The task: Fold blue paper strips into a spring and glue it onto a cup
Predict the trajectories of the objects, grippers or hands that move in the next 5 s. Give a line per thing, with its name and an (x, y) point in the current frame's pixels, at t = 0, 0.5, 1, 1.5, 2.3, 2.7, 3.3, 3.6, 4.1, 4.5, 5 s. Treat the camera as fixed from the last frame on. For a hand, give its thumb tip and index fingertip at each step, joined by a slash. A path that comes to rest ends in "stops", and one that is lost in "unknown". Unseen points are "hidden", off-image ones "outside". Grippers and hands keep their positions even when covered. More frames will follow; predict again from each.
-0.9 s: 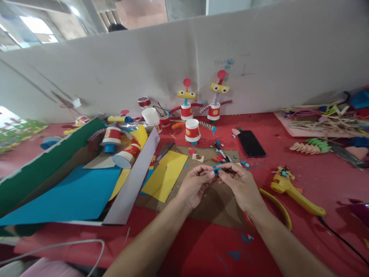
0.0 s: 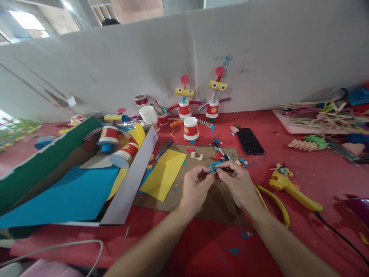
yellow hot glue gun: (289, 189) (289, 189) (289, 189) (289, 189) (289, 189) (289, 189) (289, 189) (281, 184) (276, 196) (268, 217) (249, 220)
left hand: (218, 172)/(214, 176) (212, 164)/(213, 172) (219, 175)/(212, 172) (219, 173)/(211, 170) (215, 168)/(209, 166) (215, 169)/(211, 163) (214, 169)/(210, 164) (210, 168)/(207, 161) (208, 167)/(207, 160) (211, 172)/(210, 163) (214, 174)/(213, 165)
right hand: (216, 169)/(216, 169) (218, 168)/(218, 167) (215, 172)/(216, 169) (215, 174)/(215, 169) (217, 171)/(211, 159) (218, 172)/(213, 160) (216, 174)/(214, 160) (270, 185)/(271, 171) unknown

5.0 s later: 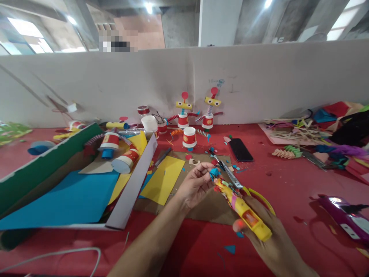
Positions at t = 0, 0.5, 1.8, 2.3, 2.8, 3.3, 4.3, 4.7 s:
blue folded paper spring: (214, 173) (214, 172) (209, 167) (212, 167) (212, 167) (202, 168) (201, 175) (201, 176)
yellow hot glue gun: (243, 209) (239, 212) (273, 184) (283, 192) stops
left hand: (213, 175)/(212, 168) (212, 174)/(210, 166) (206, 164)/(199, 162) (211, 167)/(203, 162) (211, 170)/(203, 164) (199, 172)/(203, 167) (197, 181)/(201, 176) (195, 182)/(201, 176)
right hand: (241, 216)/(236, 198) (243, 215)/(236, 213) (264, 180)/(262, 170) (217, 170)/(217, 170) (217, 171)/(216, 170) (223, 169)/(218, 167) (222, 171)/(217, 170) (218, 175)/(210, 170)

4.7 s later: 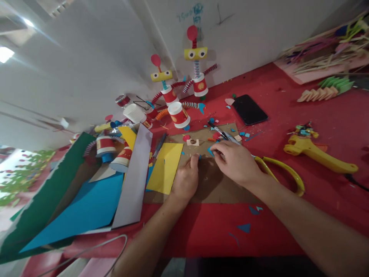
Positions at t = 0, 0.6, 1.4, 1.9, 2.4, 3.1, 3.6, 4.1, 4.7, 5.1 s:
left hand: (195, 165)/(201, 157) (196, 166)/(201, 157) (196, 166)/(199, 157) (188, 157)/(193, 149) (195, 162)/(190, 153) (196, 159)/(196, 160) (198, 159)/(200, 154) (189, 159)/(192, 145) (162, 149)/(163, 143) (172, 151)/(177, 149)
right hand: (217, 153)/(208, 150) (210, 167)/(194, 151) (217, 154)/(207, 152) (218, 151)/(209, 150) (220, 149)/(211, 148) (220, 150)/(210, 148) (217, 151)/(209, 150) (213, 153)/(207, 149) (205, 159)/(200, 157) (207, 161)/(198, 163)

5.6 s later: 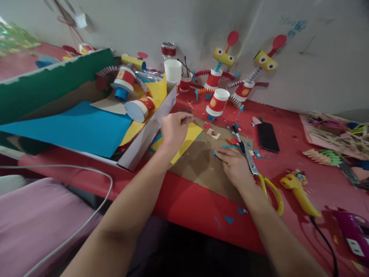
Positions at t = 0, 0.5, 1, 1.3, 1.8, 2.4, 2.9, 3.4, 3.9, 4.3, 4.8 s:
blue folded paper spring: (215, 153) (215, 154) (215, 153) (215, 154) (230, 146) (225, 148) (228, 148) (227, 151) (226, 150) (224, 151) (222, 153)
left hand: (190, 117)/(194, 118) (184, 110)/(185, 107) (185, 116)/(191, 111) (188, 117)/(194, 116) (215, 138)/(218, 136) (222, 143)/(225, 142) (227, 143)/(227, 144) (229, 149)/(229, 140) (225, 149)/(227, 140) (206, 133)/(209, 128) (206, 132)/(209, 128)
right hand: (222, 156)/(211, 153) (218, 156)/(210, 154) (219, 159)/(210, 155) (219, 156)/(210, 154) (236, 145)/(233, 143) (230, 148)/(228, 141) (230, 149)/(229, 139) (231, 153)/(227, 141) (230, 148)/(226, 142) (227, 149)/(224, 144) (224, 154)/(219, 149)

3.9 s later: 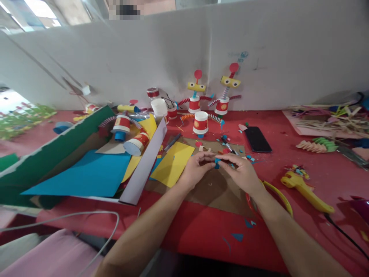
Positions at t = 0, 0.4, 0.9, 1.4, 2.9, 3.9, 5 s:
blue folded paper spring: (217, 164) (217, 165) (217, 167) (218, 161) (215, 157) (215, 161) (212, 157)
scissors with red and yellow handles: (261, 185) (261, 185) (261, 185) (261, 185) (261, 185) (261, 185) (254, 179)
left hand: (216, 164)/(215, 154) (196, 152)/(197, 147) (196, 152)/(197, 148) (205, 158)/(205, 155) (209, 155)/(213, 150) (217, 166)/(219, 160) (210, 158)/(209, 154)
right hand: (220, 162)/(215, 157) (219, 163)/(216, 158) (219, 168)/(214, 164) (220, 162)/(217, 155) (223, 161)/(220, 154) (222, 162)/(220, 164) (242, 175)/(241, 169)

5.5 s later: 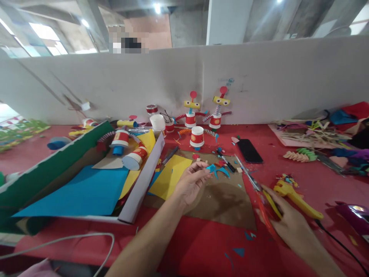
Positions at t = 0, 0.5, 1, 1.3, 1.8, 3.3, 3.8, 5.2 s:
blue folded paper spring: (211, 168) (213, 170) (213, 173) (213, 172) (210, 168) (239, 162) (234, 163) (197, 125)
scissors with red and yellow handles: (259, 191) (247, 208) (246, 211) (248, 211) (250, 194) (254, 196) stops
left hand: (210, 170)/(206, 166) (211, 173)/(209, 166) (212, 174)/(210, 168) (212, 174)/(211, 168) (206, 168)/(209, 162) (222, 204)/(222, 185) (199, 170)/(201, 173) (205, 171)/(208, 168)
right hand: (259, 208)/(257, 188) (248, 228)/(247, 202) (249, 229)/(242, 206) (251, 231)/(244, 204) (256, 205)/(251, 192) (238, 162)/(240, 159) (233, 163)/(234, 161) (196, 128)/(195, 123)

